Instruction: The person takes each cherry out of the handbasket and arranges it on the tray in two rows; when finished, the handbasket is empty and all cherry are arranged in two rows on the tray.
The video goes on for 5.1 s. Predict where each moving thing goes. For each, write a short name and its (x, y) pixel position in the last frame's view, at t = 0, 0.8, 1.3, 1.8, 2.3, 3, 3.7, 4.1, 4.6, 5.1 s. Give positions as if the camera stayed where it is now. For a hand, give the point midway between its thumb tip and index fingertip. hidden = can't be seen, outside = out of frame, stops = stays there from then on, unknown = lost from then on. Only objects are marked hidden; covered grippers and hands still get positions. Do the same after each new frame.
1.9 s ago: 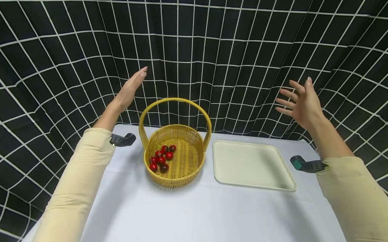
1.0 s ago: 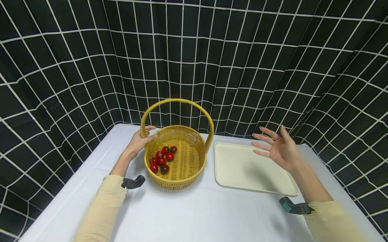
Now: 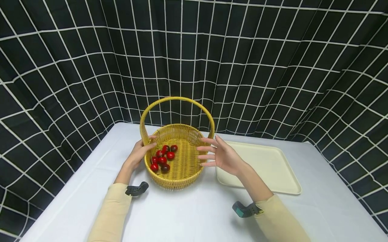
dark purple cherry: (166, 168) (166, 168) (166, 168) (166, 168) (164, 169) hidden hidden (167, 163) (175, 158) (185, 153)
right hand: (211, 138) (182, 145) (175, 152) (170, 157) (168, 163) (167, 164) (166, 166) (168, 162) (177, 156) (188, 152)

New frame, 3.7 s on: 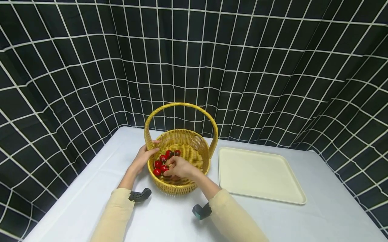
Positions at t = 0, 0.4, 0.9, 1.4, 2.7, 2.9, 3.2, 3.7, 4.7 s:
dark purple cherry: hidden (170, 168) (178, 162) (188, 158) (231, 150) (232, 151) (231, 153) (230, 156) (230, 158)
right hand: (169, 171) (171, 166) (180, 161) (191, 157) (234, 148) (237, 149) (235, 152) stops

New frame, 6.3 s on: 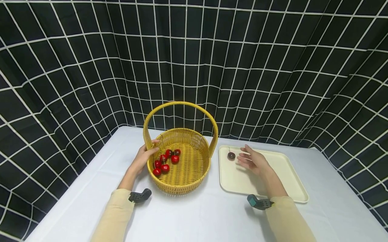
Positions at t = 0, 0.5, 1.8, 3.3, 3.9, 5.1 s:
right hand: (248, 147) (245, 142) (213, 147) (173, 158) (163, 163) (161, 173)

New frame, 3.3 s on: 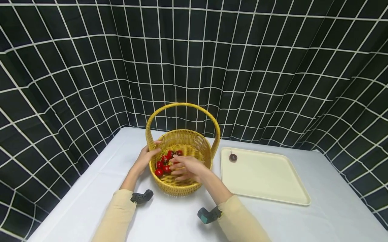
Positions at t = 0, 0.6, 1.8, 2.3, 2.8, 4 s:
red cherry: (159, 173) (159, 173) (161, 174) (163, 169) (172, 161) (201, 158)
right hand: (175, 159) (165, 164) (163, 174) (165, 166) (172, 161) (206, 157)

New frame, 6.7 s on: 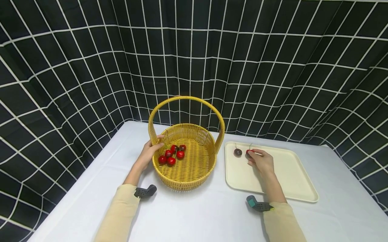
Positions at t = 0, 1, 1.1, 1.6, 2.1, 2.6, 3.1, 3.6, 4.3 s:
right hand: (256, 151) (259, 151) (259, 151) (261, 151) (268, 151) (279, 141) (277, 131) (265, 130) (229, 138)

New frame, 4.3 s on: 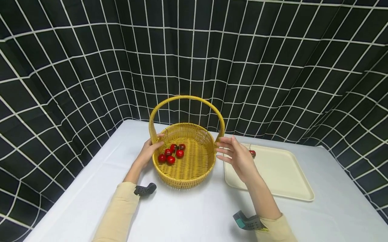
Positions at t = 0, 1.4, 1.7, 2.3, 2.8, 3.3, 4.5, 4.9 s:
right hand: (229, 138) (191, 146) (186, 149) (181, 150) (176, 153) (171, 161) (170, 158) (173, 158)

